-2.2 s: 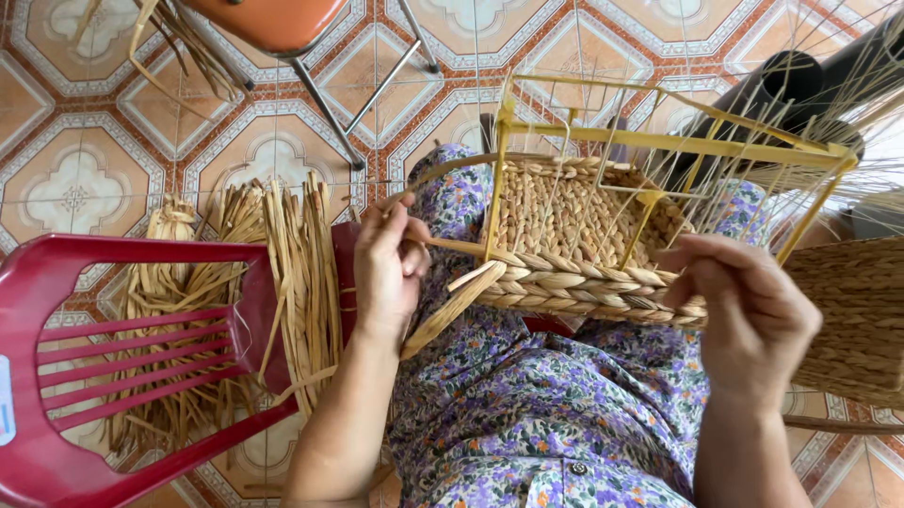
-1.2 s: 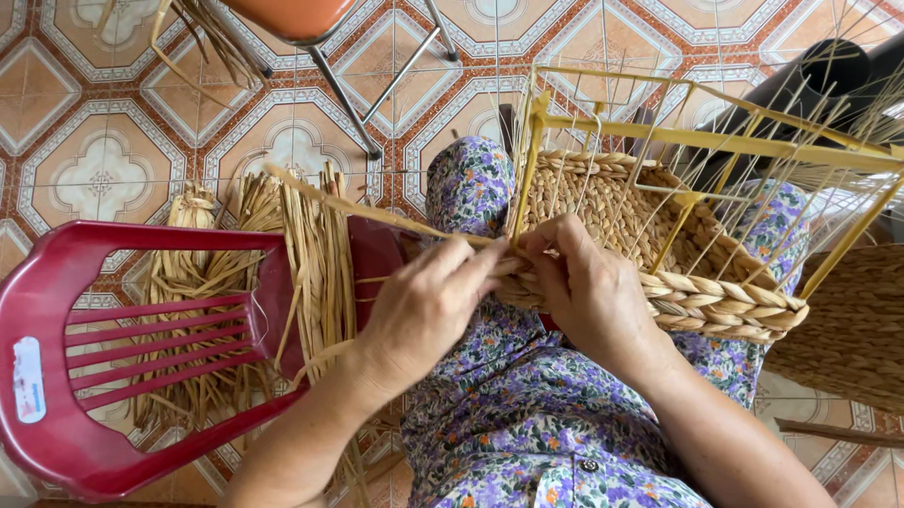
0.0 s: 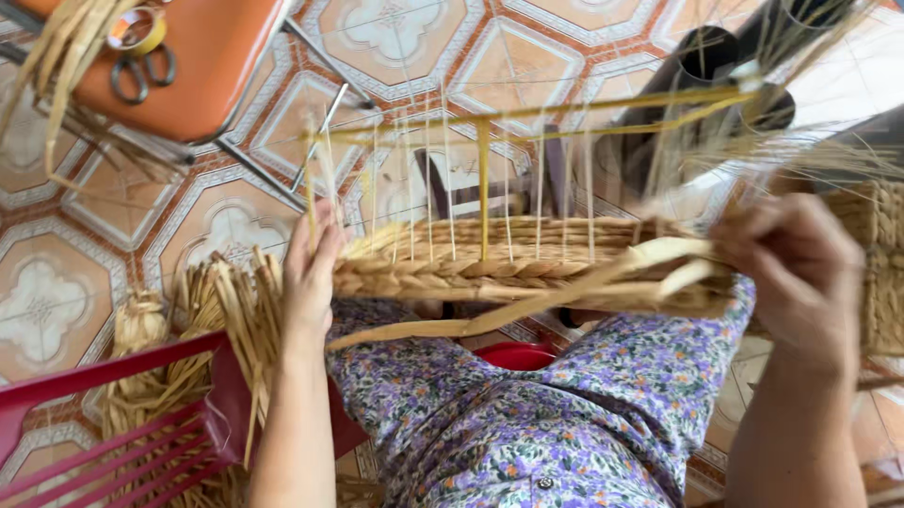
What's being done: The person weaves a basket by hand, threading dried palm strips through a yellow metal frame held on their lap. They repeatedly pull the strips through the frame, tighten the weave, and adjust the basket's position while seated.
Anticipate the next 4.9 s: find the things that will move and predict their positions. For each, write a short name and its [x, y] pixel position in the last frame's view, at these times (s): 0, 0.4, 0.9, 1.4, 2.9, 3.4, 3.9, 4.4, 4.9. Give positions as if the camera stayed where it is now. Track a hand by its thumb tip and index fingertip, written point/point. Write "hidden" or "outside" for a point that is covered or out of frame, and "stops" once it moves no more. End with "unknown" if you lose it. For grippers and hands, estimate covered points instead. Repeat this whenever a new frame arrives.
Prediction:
woven basket with yellow metal frame: [523, 212] [488, 227] [479, 221] stops
short dried palm strip: [579, 294] [533, 302] [610, 252] [528, 330] [575, 240] [557, 144] [473, 214] [595, 246] [589, 256]
long pale dried palm strip: [508, 313] [510, 337] [627, 237] [603, 277] [392, 337] [414, 350] [421, 351] [411, 353] [450, 273]
left hand: [332, 230]/[328, 203] [359, 269]/[338, 253] [607, 272]/[603, 237] [642, 232]/[638, 203] [572, 277]/[573, 286] [588, 232]/[588, 231] [598, 246]/[600, 234] [559, 285]/[575, 247] [618, 291]/[600, 268]
right hand: [745, 246]/[750, 244] [660, 247]/[649, 224] [643, 238]/[640, 220] [651, 232]/[649, 223] [624, 260]/[613, 226] [618, 236]/[622, 224] [616, 240]/[605, 234] [644, 216]/[643, 213] [598, 234]/[603, 226]

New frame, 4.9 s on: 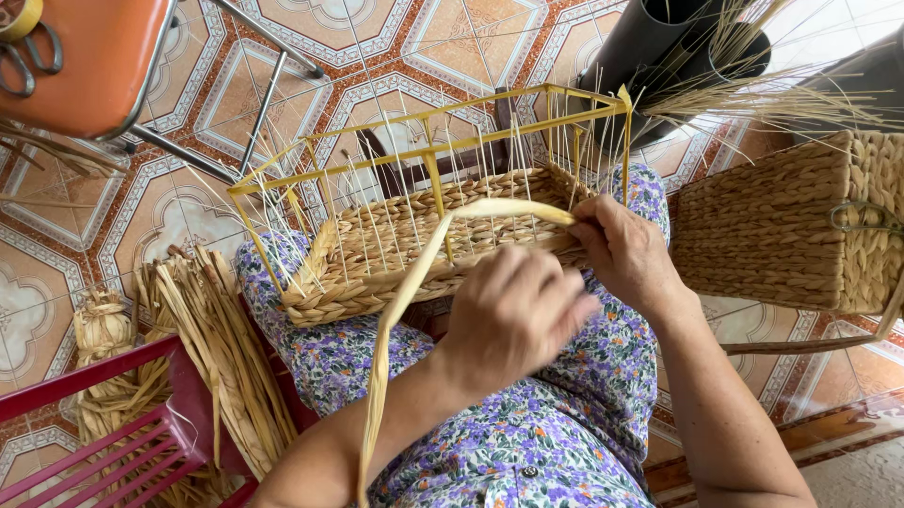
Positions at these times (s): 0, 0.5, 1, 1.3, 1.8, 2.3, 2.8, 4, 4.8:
short dried palm strip: [565, 248] [560, 258] [555, 268] [540, 251] [584, 124] [418, 250] hidden [497, 252] [501, 164]
long pale dried palm strip: [410, 285] [341, 350] [370, 307] [356, 317] [358, 316] [497, 277] [337, 288] [308, 402] [303, 406]
left hand: [592, 293]/[572, 269] [578, 259]/[588, 252] [560, 298]/[519, 254] [515, 261]/[505, 258] [554, 213]/[551, 204] [486, 253]/[477, 239] [481, 266]/[483, 245] [493, 275]/[476, 243] [515, 217]/[510, 215]
right hand: [575, 223]/[579, 214] [573, 228]/[566, 214] [566, 222]/[576, 221] [565, 246]/[555, 220] [567, 221]/[564, 217] [549, 222]/[552, 218] [527, 250]/[521, 227] [524, 227]/[530, 214] [522, 227]/[521, 224]

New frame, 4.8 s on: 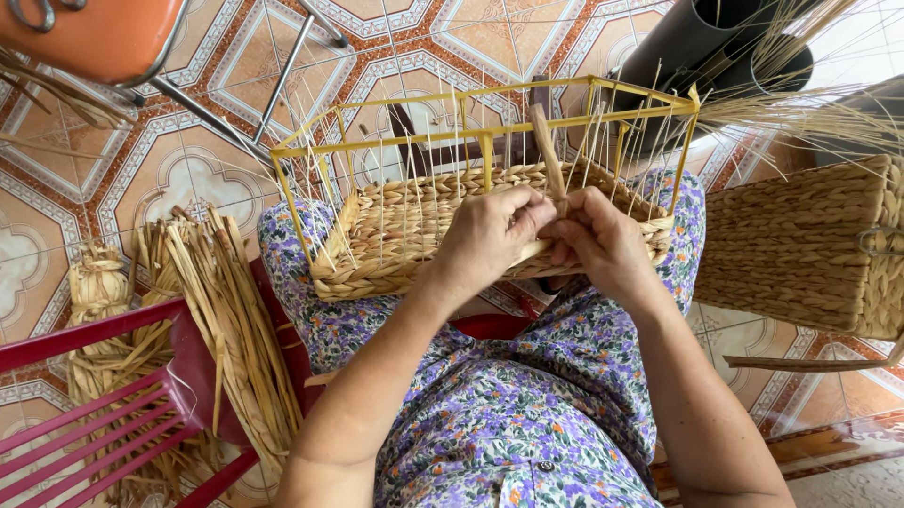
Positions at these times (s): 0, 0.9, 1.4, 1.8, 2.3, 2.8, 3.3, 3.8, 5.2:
woven basket with yellow metal frame: [483, 200] [492, 198] [493, 196] [496, 196] [497, 191] [498, 189] [502, 195] [503, 191] [517, 179]
short dried palm strip: [548, 155] hidden hidden hidden hidden [497, 196] [511, 186] [472, 204] hidden
long pale dried palm strip: [325, 378] [315, 339] [380, 179] [432, 144] [356, 249] [332, 249] [384, 381] [479, 333] [464, 342]
left hand: [559, 211]/[552, 208] [488, 280]/[502, 242] [536, 223]/[529, 219] [535, 267]/[526, 223] [504, 298]/[494, 244] [473, 259]/[454, 238] [495, 344]/[488, 317] [479, 216]/[468, 182] [203, 326]/[208, 328]
right hand: [559, 222]/[557, 219] [549, 228]/[546, 212] [545, 223]/[546, 210] [523, 235]/[520, 223] [536, 218]/[540, 209] [511, 229]/[515, 219] [516, 221]/[523, 208] [510, 227]/[507, 225] [700, 232]/[680, 232]

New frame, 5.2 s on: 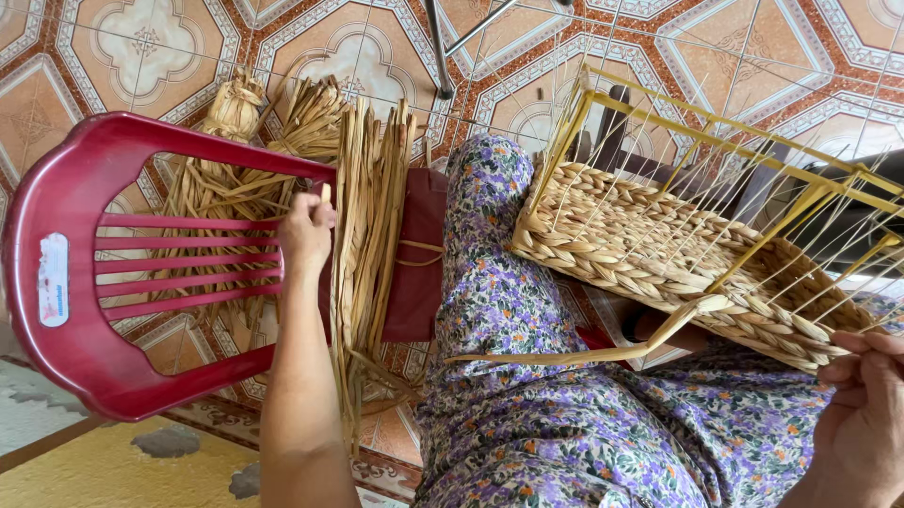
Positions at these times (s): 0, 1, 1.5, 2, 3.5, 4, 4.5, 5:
woven basket with yellow metal frame: [699, 226] [761, 246] [777, 250] [756, 251] [756, 244] [763, 247] [754, 248] [766, 247]
long pale dried palm strip: [600, 354] [600, 354] [695, 303] [612, 336] [468, 196] [607, 110] [684, 118] [528, 211]
thin tan dried palm strip: [326, 200] [484, 175] [536, 247] [504, 262] [467, 227] [485, 280] [453, 294] [623, 316]
left hand: [327, 206]/[327, 209] [459, 201]/[466, 180] [737, 361]/[763, 324] [706, 298]/[702, 284] [688, 282]/[680, 256] [652, 272]/[671, 250] [703, 261]/[696, 257] [644, 270]/[645, 251]
right hand: [883, 374]/[863, 364] [841, 367]/[842, 348] [739, 353]/[738, 348] [722, 292]/[736, 279] [693, 275]/[701, 267] [718, 279]/[728, 269] [721, 277]/[726, 270] [705, 272]/[706, 266]

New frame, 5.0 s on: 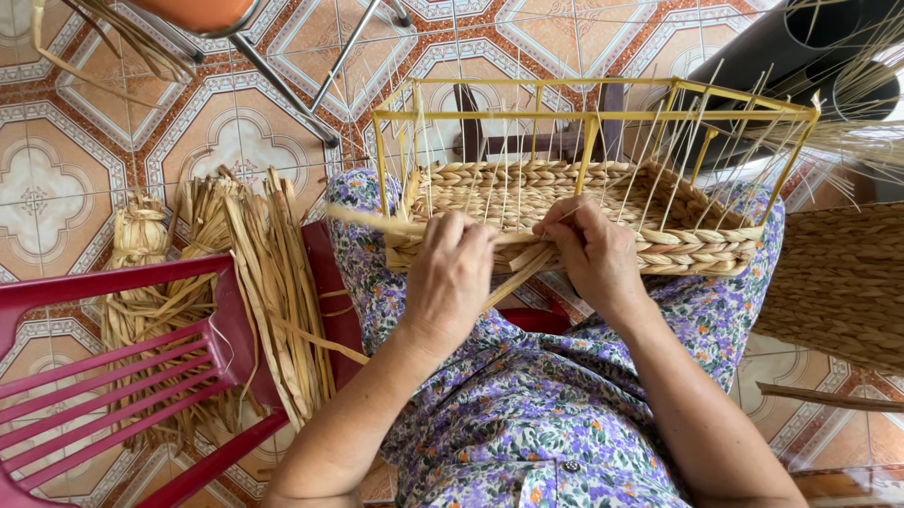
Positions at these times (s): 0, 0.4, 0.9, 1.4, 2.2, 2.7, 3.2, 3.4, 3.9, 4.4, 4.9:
long pale dried palm strip: [403, 227] [374, 244] [356, 241] [382, 322] [310, 290] [527, 147] [351, 264] [337, 299] [344, 256] [410, 258] [476, 260]
thin tan dried palm strip: [497, 294] [363, 272] [379, 207] [252, 212] [312, 307] [336, 269] [347, 282] [329, 317] [374, 170] [427, 223] [334, 233]
left hand: [501, 246]/[491, 229] [495, 243]/[504, 230] [518, 215]/[533, 219] [509, 263]/[495, 219] [455, 263]/[461, 258] [502, 213]/[512, 202] [461, 264]/[468, 241] [463, 253]/[464, 236] [479, 226]/[467, 239] [467, 266]/[485, 254] [445, 281]/[425, 225]
right hand: [551, 227]/[550, 221] [545, 244]/[542, 227] [542, 230]/[541, 219] [523, 232]/[520, 227] [510, 248]/[509, 227] [526, 230]/[528, 221] [520, 231]/[516, 219] [499, 253]/[494, 229] [503, 233]/[504, 222] [488, 233]/[489, 224] [495, 224]/[501, 211]

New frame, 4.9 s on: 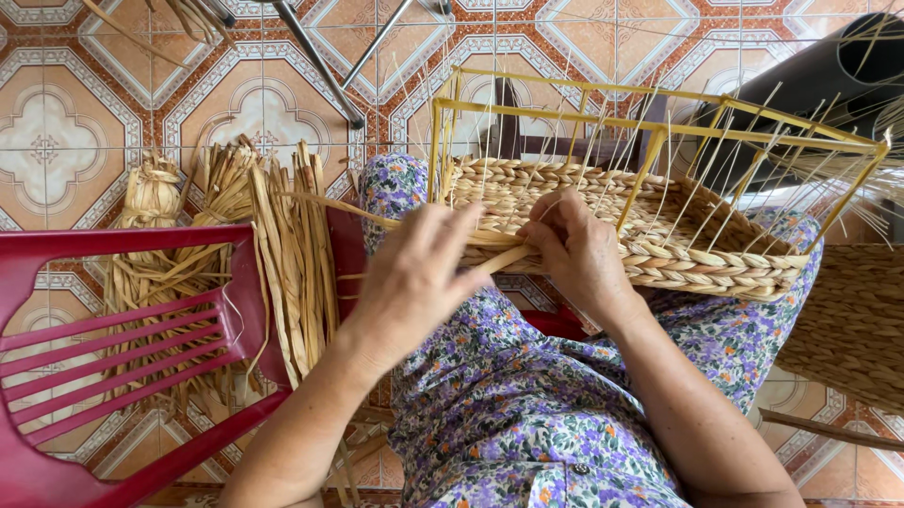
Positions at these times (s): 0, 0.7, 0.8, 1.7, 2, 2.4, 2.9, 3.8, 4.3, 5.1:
long pale dried palm strip: [501, 258] [514, 150] [569, 127] [350, 237] [394, 242] [393, 242] [473, 253] [388, 233] [350, 244] [447, 256]
thin tan dried palm strip: [367, 214] [369, 209] [369, 206] [470, 244] [449, 302] [414, 261] [342, 264] [354, 267] [424, 103] [446, 239]
left hand: [479, 276]/[467, 217] [508, 218]/[512, 207] [517, 212]/[519, 203] [437, 248]/[446, 223] [424, 320]/[418, 306] [387, 304]/[374, 275] [486, 257]/[492, 224] [455, 249]/[457, 240] [484, 221]/[488, 220] [437, 243]/[419, 223]
right hand: [532, 224]/[540, 211] [530, 227]/[531, 215] [534, 225]/[534, 217] [513, 235]/[513, 217] [498, 247]/[487, 216] [491, 239]/[486, 216] [507, 236]/[508, 228] [508, 234]/[499, 210] [500, 225]/[505, 215] [484, 230]/[489, 216]

